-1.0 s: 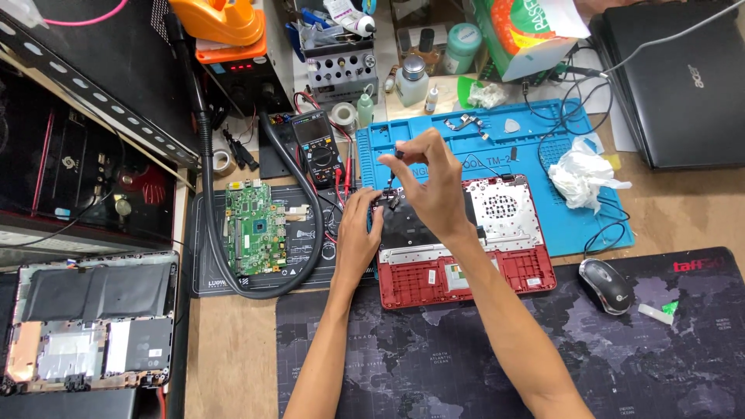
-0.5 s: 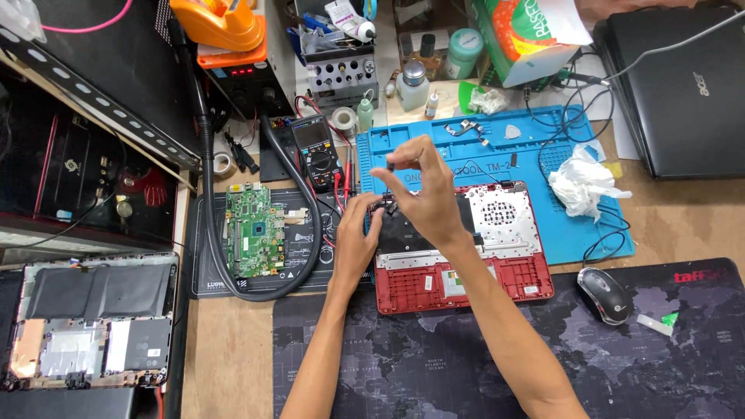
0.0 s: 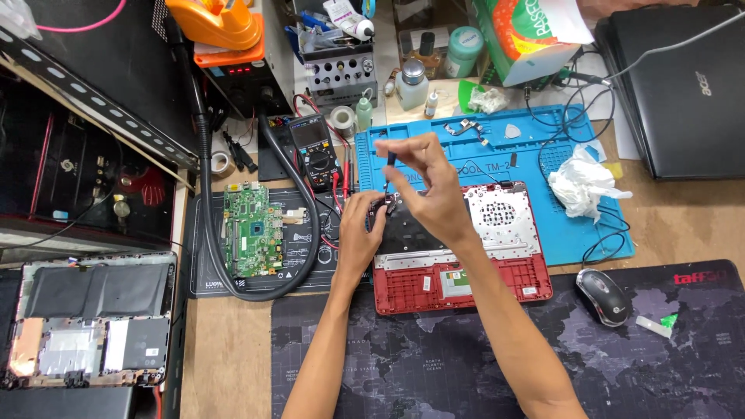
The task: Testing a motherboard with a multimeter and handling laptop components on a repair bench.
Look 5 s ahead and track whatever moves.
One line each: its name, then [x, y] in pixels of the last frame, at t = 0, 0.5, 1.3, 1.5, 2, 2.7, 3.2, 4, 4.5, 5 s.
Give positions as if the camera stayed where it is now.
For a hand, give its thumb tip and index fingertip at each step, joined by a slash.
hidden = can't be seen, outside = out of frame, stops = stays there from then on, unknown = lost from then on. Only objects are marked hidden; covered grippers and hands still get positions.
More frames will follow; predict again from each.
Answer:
dark precision screwdriver: [389, 173] [390, 177] [391, 179] [391, 175] [389, 177] [407, 164] [452, 151] [458, 150] [514, 167] [573, 162]
left hand: [384, 207]/[385, 196] [381, 206]/[384, 195] [382, 207]/[385, 196] [382, 208]/[385, 197] [381, 208]/[383, 197] [379, 205]/[379, 202] [377, 179]/[381, 176] [381, 163]/[378, 157] [362, 209]/[361, 215] [367, 211]/[368, 222]
right hand: [381, 171]/[387, 152] [392, 167]/[394, 156] [392, 172]/[402, 157] [385, 173]/[398, 153] [383, 178]/[394, 152] [413, 154]/[430, 126] [454, 138]/[465, 112] [459, 141]/[472, 113] [525, 155]/[561, 131] [588, 149]/[616, 130]

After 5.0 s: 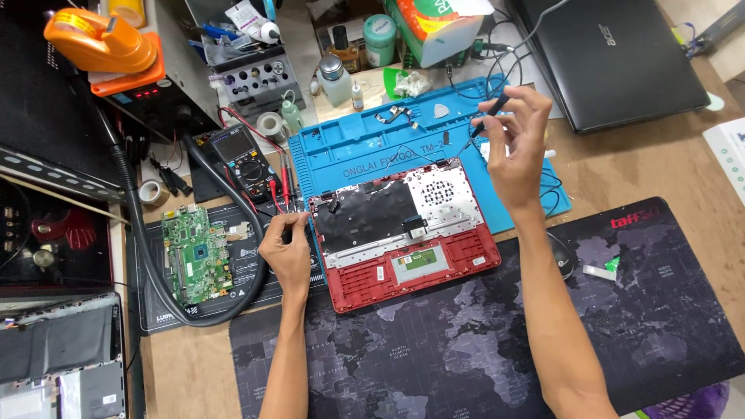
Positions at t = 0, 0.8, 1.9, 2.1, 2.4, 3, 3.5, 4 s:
dark precision screwdriver: [480, 127] [471, 136] [465, 131] stops
left hand: [306, 210]/[307, 221] [287, 210]/[297, 230] [294, 219]/[308, 211] stops
right hand: [490, 112]/[508, 89] [463, 121]/[496, 106] [473, 112]/[495, 102] [480, 109]/[500, 105] [465, 115]/[496, 110] [459, 119]/[489, 109] [476, 111]/[492, 105] [467, 119]/[485, 105]

